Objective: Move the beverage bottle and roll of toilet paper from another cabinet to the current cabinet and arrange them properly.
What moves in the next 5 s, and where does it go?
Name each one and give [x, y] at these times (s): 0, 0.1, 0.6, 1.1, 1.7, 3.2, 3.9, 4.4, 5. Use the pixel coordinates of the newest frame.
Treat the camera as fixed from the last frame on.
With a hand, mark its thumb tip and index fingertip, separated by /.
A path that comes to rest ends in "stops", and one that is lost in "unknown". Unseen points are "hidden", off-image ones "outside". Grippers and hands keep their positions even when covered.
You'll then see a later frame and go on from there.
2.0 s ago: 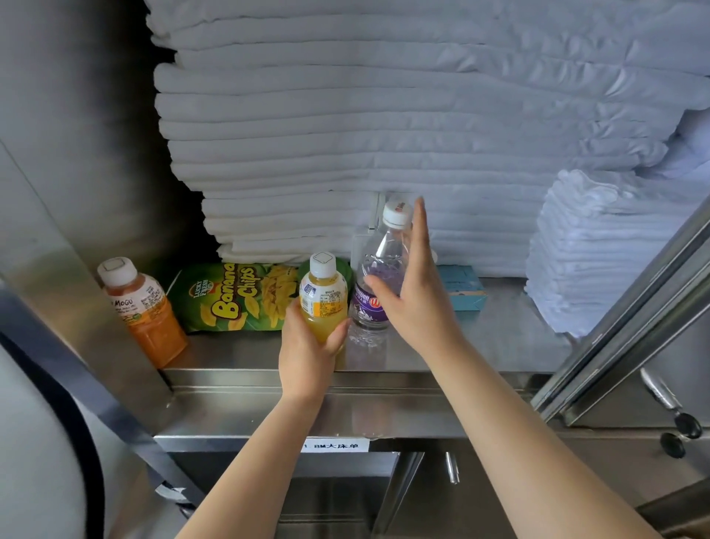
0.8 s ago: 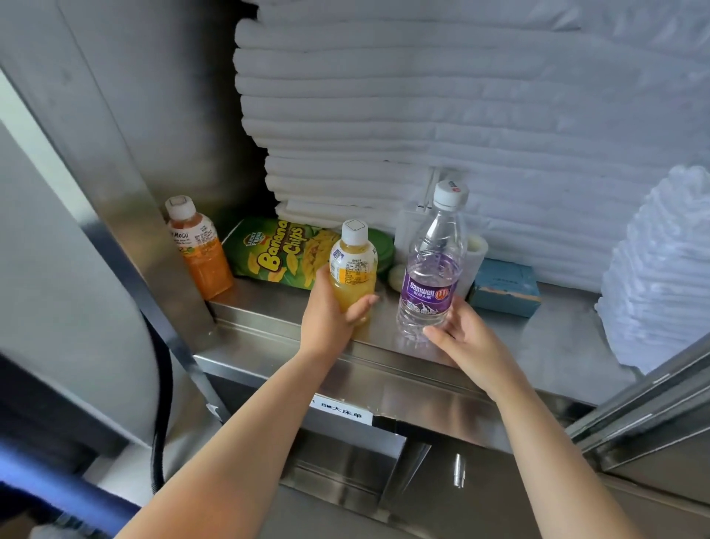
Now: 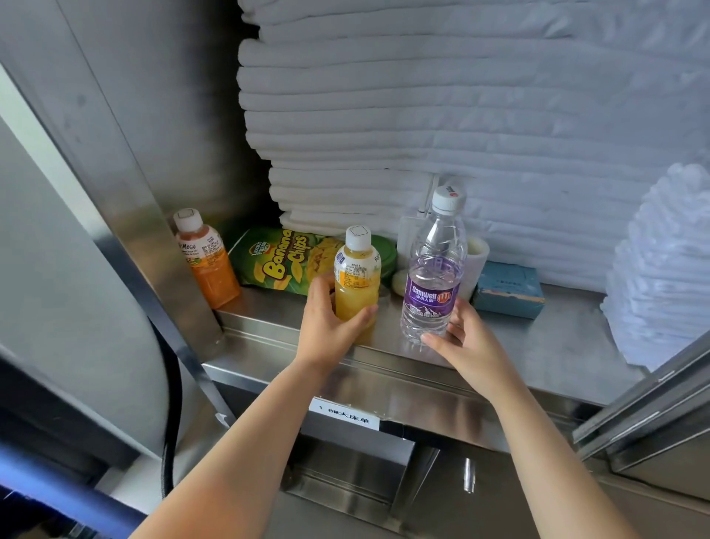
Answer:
yellow Mogu Mogu drink bottle: [357, 278] [360, 278] [362, 276] [357, 279] [356, 279] [263, 272] [254, 270] [243, 266] [243, 265]
clear water bottle with purple label: [435, 268] [435, 269] [435, 268] [437, 269] [436, 268] [301, 256] [285, 253] [266, 250] [268, 248]
left hand: [374, 305]/[343, 279] [375, 305]/[348, 277] [384, 313]/[341, 267] [365, 313]/[335, 268] [369, 320]/[332, 272] [280, 311]/[236, 270] [278, 325]/[239, 280] [271, 329]/[236, 289] [285, 343]/[269, 302]
right hand: [419, 338]/[429, 300] [419, 337]/[429, 300] [420, 336]/[432, 301] [419, 335]/[433, 302] [426, 332]/[443, 294] [310, 317]/[328, 291] [300, 316]/[314, 292] [285, 314]/[299, 289] [287, 312]/[300, 287]

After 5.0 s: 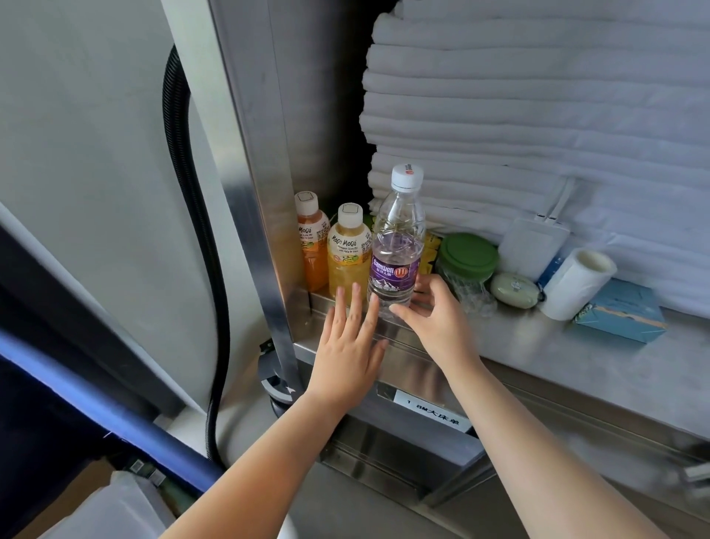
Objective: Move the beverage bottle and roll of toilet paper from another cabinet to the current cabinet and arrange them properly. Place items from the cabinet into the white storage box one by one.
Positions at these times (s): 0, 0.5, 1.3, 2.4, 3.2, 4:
left hand: [385, 335]/[370, 293] [383, 341]/[373, 296] [452, 389]/[459, 339] unknown
right hand: [389, 305]/[406, 282] [390, 304]/[407, 272] [489, 387]/[496, 347] unknown

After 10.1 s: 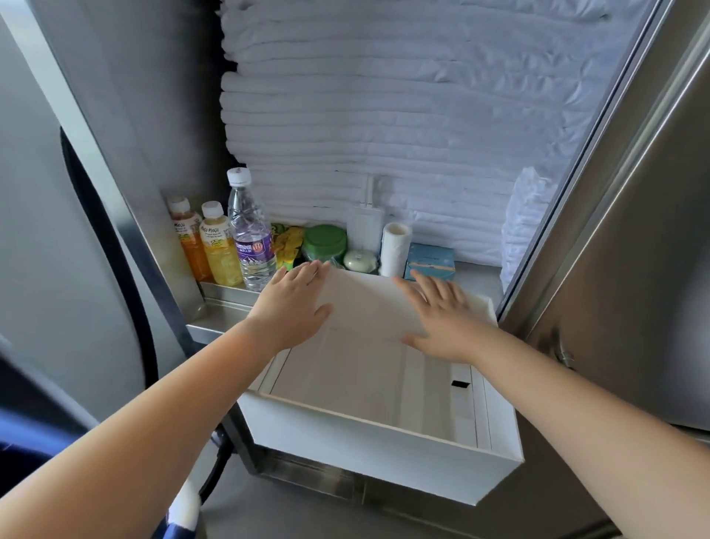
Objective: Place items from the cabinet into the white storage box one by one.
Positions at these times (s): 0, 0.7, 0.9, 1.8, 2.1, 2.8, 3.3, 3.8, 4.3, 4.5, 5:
white cardboard storage box: [377, 376] [348, 362] [338, 361] [332, 349] [331, 344] [328, 337] stops
small blue bottle: hidden [379, 241] [379, 241] [379, 241] [379, 241] [379, 241] [379, 241] [379, 241] [379, 241] [379, 241] [372, 218]
left hand: [331, 299]/[325, 255] [291, 289]/[305, 250] [289, 284]/[300, 247] [300, 283]/[317, 251] [299, 283]/[315, 254] [299, 279]/[316, 256] stops
right hand: [398, 331]/[396, 271] [359, 304]/[350, 258] [352, 303]/[343, 257] [342, 292]/[342, 274] [337, 291]/[338, 274] [367, 241]/[371, 226] [393, 251]/[394, 226] [385, 237]/[382, 229] [393, 216]/[398, 222] [393, 216]/[399, 223] [395, 222]/[397, 224]

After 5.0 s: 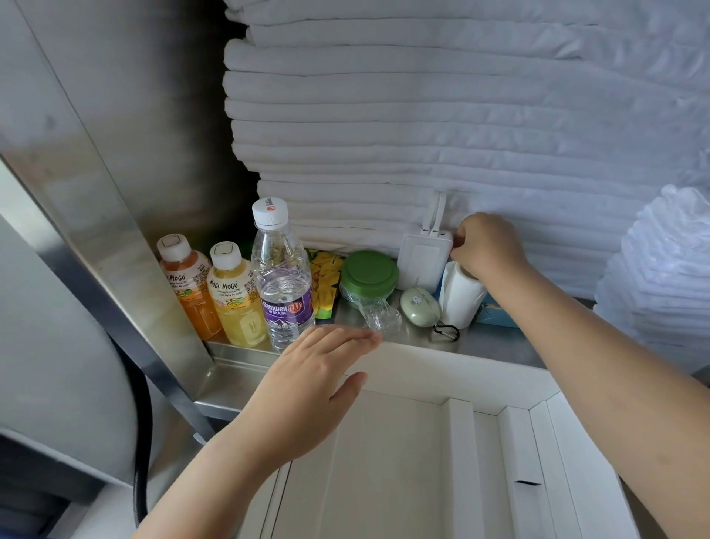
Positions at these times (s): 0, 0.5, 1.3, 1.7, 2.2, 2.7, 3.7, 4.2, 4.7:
white cardboard storage box: [430, 465] [429, 472] [439, 506] [437, 504] [435, 502] [435, 503] [430, 487] [430, 489] [432, 499]
small blue bottle: [457, 261] [478, 232] [495, 465] [506, 514] outside outside outside stops
pale green oval case with clip: [420, 307] [420, 307] [420, 307] [420, 307] [420, 307] [420, 307] [414, 314] [426, 328] [481, 331]
right hand: [464, 250]/[466, 251] [490, 225]/[487, 222] [486, 443]/[477, 432] [487, 458]/[503, 463] [503, 478]/[482, 471] [514, 504]/[485, 526] [425, 307]/[418, 306] [433, 331]/[414, 315] [478, 384]/[467, 298]

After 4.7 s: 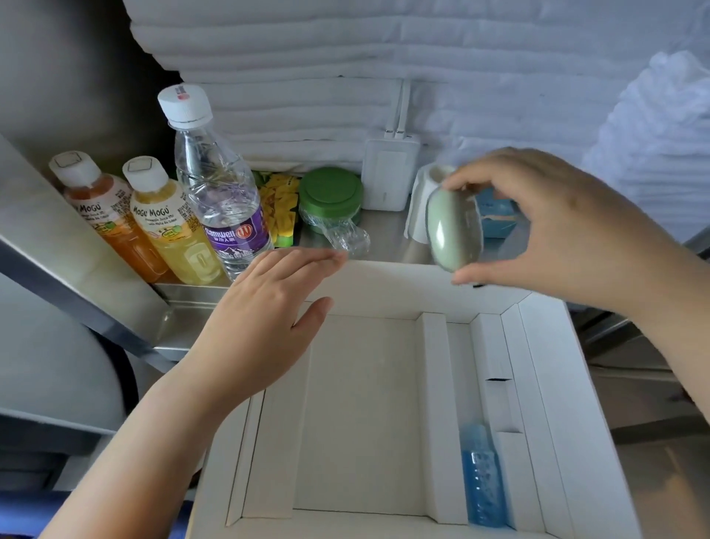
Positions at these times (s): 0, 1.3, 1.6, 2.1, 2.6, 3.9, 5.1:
white cardboard storage box: [408, 406] [412, 404] [411, 402] [411, 400] [411, 396] [409, 393] [380, 348]
pale green oval case with clip: [454, 228] [468, 375] [462, 363] [462, 355] [465, 355] stops
right hand: [451, 288]/[438, 195] [467, 425]/[449, 354] [457, 400]/[441, 333] [460, 382]/[445, 329] [455, 370]/[448, 332] [414, 267]/[417, 266] [276, 258]/[249, 181]

